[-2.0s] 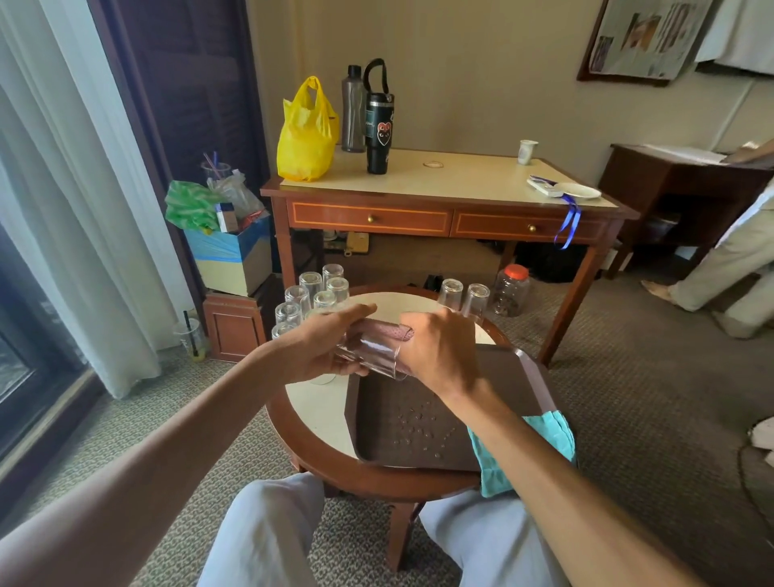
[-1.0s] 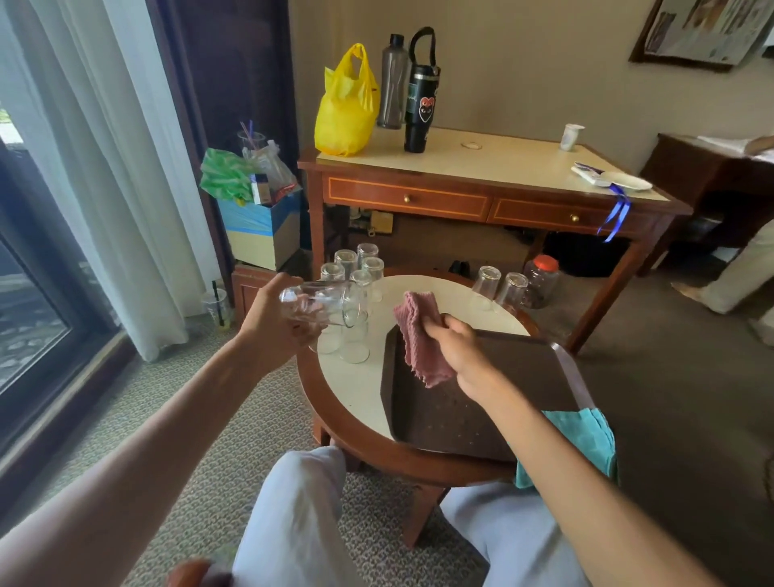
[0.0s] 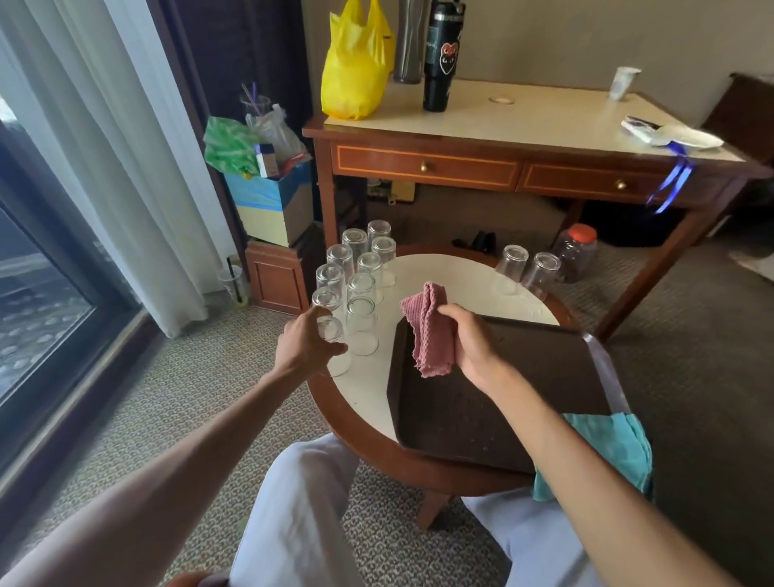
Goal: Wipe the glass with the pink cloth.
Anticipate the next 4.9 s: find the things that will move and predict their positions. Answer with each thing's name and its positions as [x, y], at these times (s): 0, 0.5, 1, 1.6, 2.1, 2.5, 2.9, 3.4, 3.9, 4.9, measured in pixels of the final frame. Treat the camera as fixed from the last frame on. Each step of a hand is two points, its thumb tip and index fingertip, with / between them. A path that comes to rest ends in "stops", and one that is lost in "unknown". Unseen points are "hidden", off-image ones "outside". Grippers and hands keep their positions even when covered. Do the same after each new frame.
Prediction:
pink cloth: [429, 328] [452, 335] [551, 276] [566, 254] [572, 273] [556, 300] [551, 313] [545, 296] [573, 276] [547, 273]
clear drinking glass: [509, 269] [509, 269] [509, 269] [513, 266] [503, 257] [471, 331] [462, 310] [501, 274] [523, 262] [537, 260]
left hand: [348, 349]/[330, 314] [356, 322]/[336, 298] [485, 276]/[480, 267] [517, 276]/[510, 246] [510, 262]/[494, 239] [491, 321]/[468, 294] [484, 297]/[474, 292] [531, 256]/[505, 238] [544, 236]/[516, 226] [552, 237]/[553, 231]
right hand: [436, 309]/[424, 314] [433, 311]/[436, 323] [561, 258]/[543, 266] [573, 243]/[562, 246] [582, 258]/[572, 262] [574, 275]/[557, 283] [570, 291]/[562, 307] [570, 260]/[545, 274] [588, 252]/[568, 279] [567, 244]/[535, 235]

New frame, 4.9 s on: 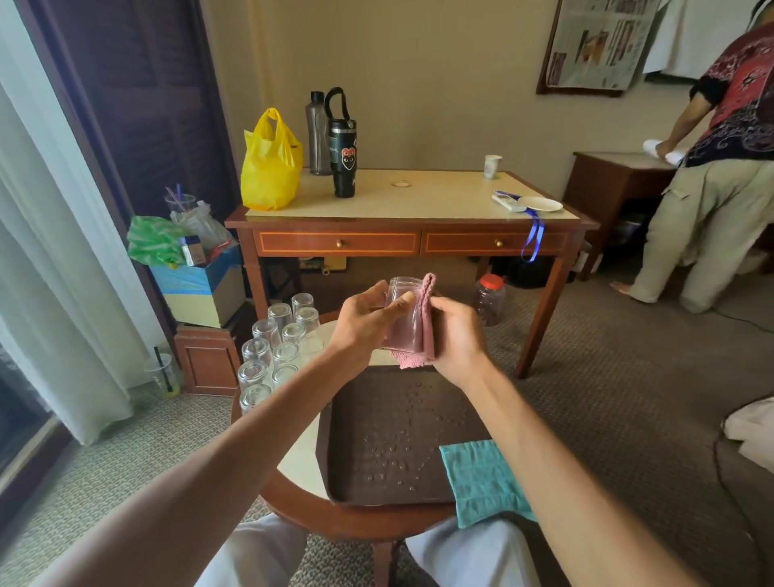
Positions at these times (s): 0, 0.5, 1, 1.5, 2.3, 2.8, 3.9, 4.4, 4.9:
pink cloth: [421, 323] [425, 319] [409, 321] [395, 324] [395, 331] [382, 355] [388, 288] [378, 336] [379, 340]
clear drinking glass: [403, 315] [408, 314] [398, 309] [392, 306] [395, 313] [380, 306] [376, 299] [373, 302] [373, 294]
left hand: [412, 296]/[413, 291] [412, 288]/[426, 288] [389, 285]/[407, 281] [366, 284]/[381, 272] [378, 290]/[387, 287] [377, 279]/[377, 284] [358, 277]/[376, 288] [356, 275]/[365, 281] [363, 268]/[381, 282]
right hand: [428, 300]/[408, 295] [423, 289]/[408, 283] [418, 281]/[412, 267] [392, 302]/[392, 288] [391, 307]/[393, 291] [403, 296]/[370, 308] [381, 256]/[374, 265] [374, 287]/[371, 296] [398, 272]/[359, 306]

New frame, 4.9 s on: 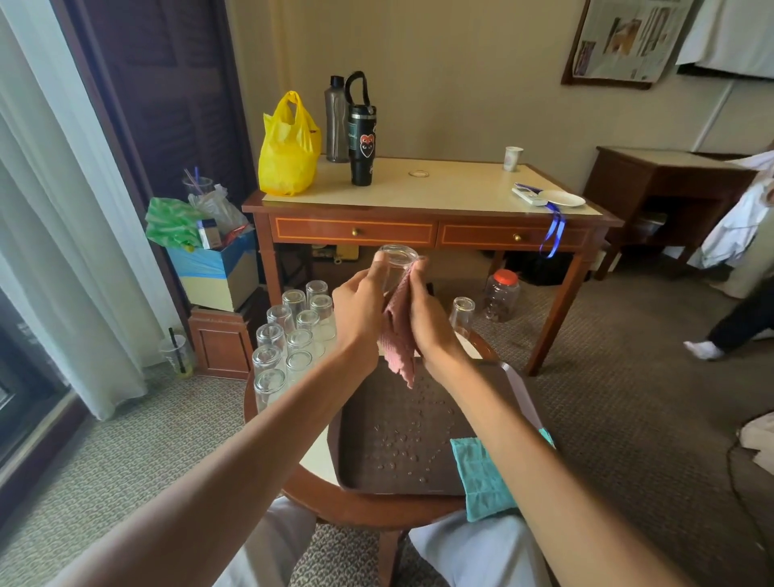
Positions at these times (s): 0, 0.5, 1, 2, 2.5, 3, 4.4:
pink cloth: [398, 329] [414, 308] [407, 304] [393, 327] [395, 324] [408, 315] [407, 326]
left hand: [384, 255]/[402, 270] [396, 257]/[415, 267] [383, 261]/[404, 270] [378, 254]/[384, 270] [386, 249]/[396, 270] [392, 256]/[400, 272] [373, 269]/[390, 288]
right hand: [421, 260]/[379, 294] [433, 238]/[386, 268] [405, 243]/[390, 263] [383, 276]/[371, 289] [408, 256]/[377, 292] [426, 244]/[392, 279] [396, 272]/[386, 290]

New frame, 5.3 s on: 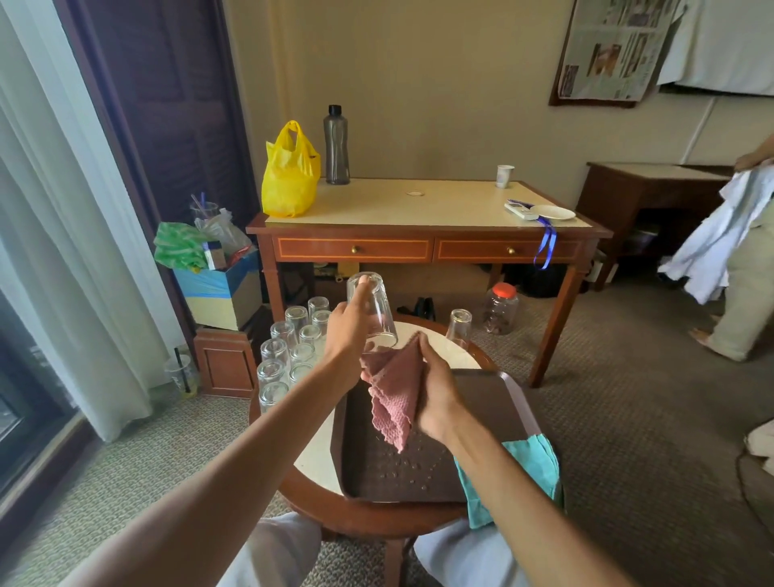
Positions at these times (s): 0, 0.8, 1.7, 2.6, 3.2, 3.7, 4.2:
pink cloth: [394, 390] [413, 397] [414, 388] [415, 374] [422, 376] [424, 381] [426, 393]
clear drinking glass: [373, 310] [401, 351] [397, 346] [386, 340] [394, 336] [399, 340] [402, 347]
left hand: [371, 279]/[375, 305] [409, 359]/[409, 330] [397, 313]/[390, 321] [366, 303]/[376, 319] [377, 294]/[384, 311] [385, 299]/[384, 316] [407, 319]/[402, 324]
right hand: [422, 332]/[380, 359] [439, 340]/[400, 345] [427, 314]/[385, 347] [418, 305]/[396, 337] [430, 303]/[405, 338] [422, 312]/[397, 343] [408, 321]/[386, 352]

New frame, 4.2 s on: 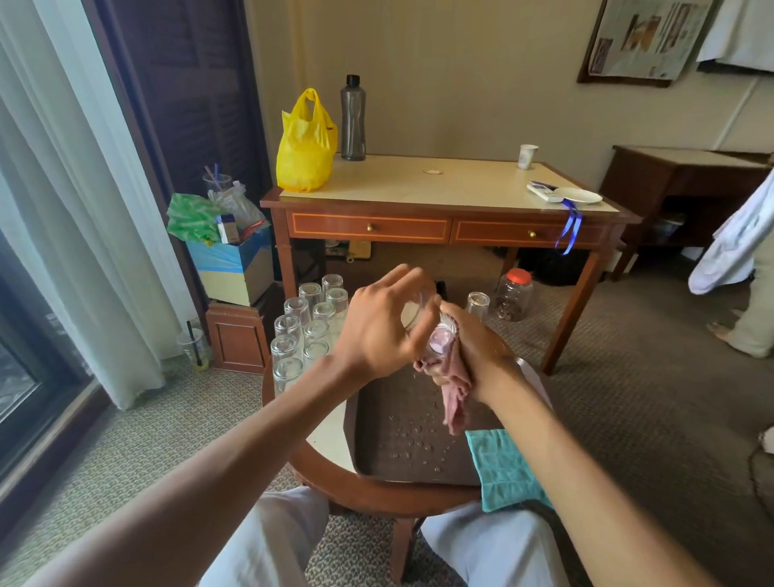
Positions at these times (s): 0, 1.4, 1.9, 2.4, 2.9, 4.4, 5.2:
pink cloth: [450, 375] [420, 417] [404, 438] [397, 444] [406, 442] [414, 371] [384, 405]
clear drinking glass: [429, 326] [349, 384] [320, 423] [317, 429] [316, 433] [316, 433] [317, 425]
left hand: [435, 296]/[429, 302] [361, 343]/[346, 348] [344, 390]/[326, 382] [360, 371]/[346, 375] [385, 407]/[386, 411] [400, 342]/[397, 332] [329, 446]/[314, 400]
right hand: [433, 300]/[409, 331] [419, 350]/[407, 379] [398, 400]/[388, 406] [394, 413]/[370, 437] [407, 417]/[388, 428] [399, 370]/[401, 376] [374, 392]/[376, 406]

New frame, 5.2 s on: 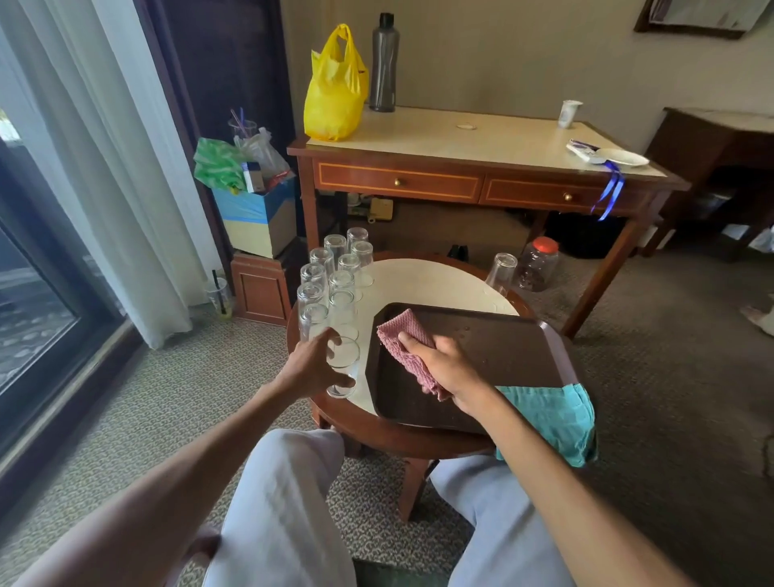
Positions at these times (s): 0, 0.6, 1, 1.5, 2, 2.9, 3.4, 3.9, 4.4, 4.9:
pink cloth: [410, 350] [432, 341] [466, 343] [451, 330] [447, 316] [445, 327] [434, 311] [429, 307] [433, 317] [429, 300]
clear drinking glass: [342, 367] [389, 322] [442, 318] [461, 321] [455, 316] [455, 308] [432, 315] [435, 298] [437, 291] [427, 303]
left hand: [353, 387]/[339, 345] [395, 354]/[399, 298] [445, 348]/[457, 279] [435, 282]/[440, 306] [440, 286]/[443, 303] [430, 260]/[435, 282] [423, 285]/[425, 297] [415, 254]/[426, 272] [428, 244]/[422, 264] [419, 262]/[422, 273]
right hand: [401, 337]/[402, 351] [414, 318]/[408, 334] [455, 331]/[445, 338] [464, 319]/[465, 317] [457, 313]/[471, 307] [440, 309]/[429, 337] [463, 297]/[467, 314] [453, 295]/[450, 304] [424, 294]/[417, 335] [459, 286]/[461, 302]

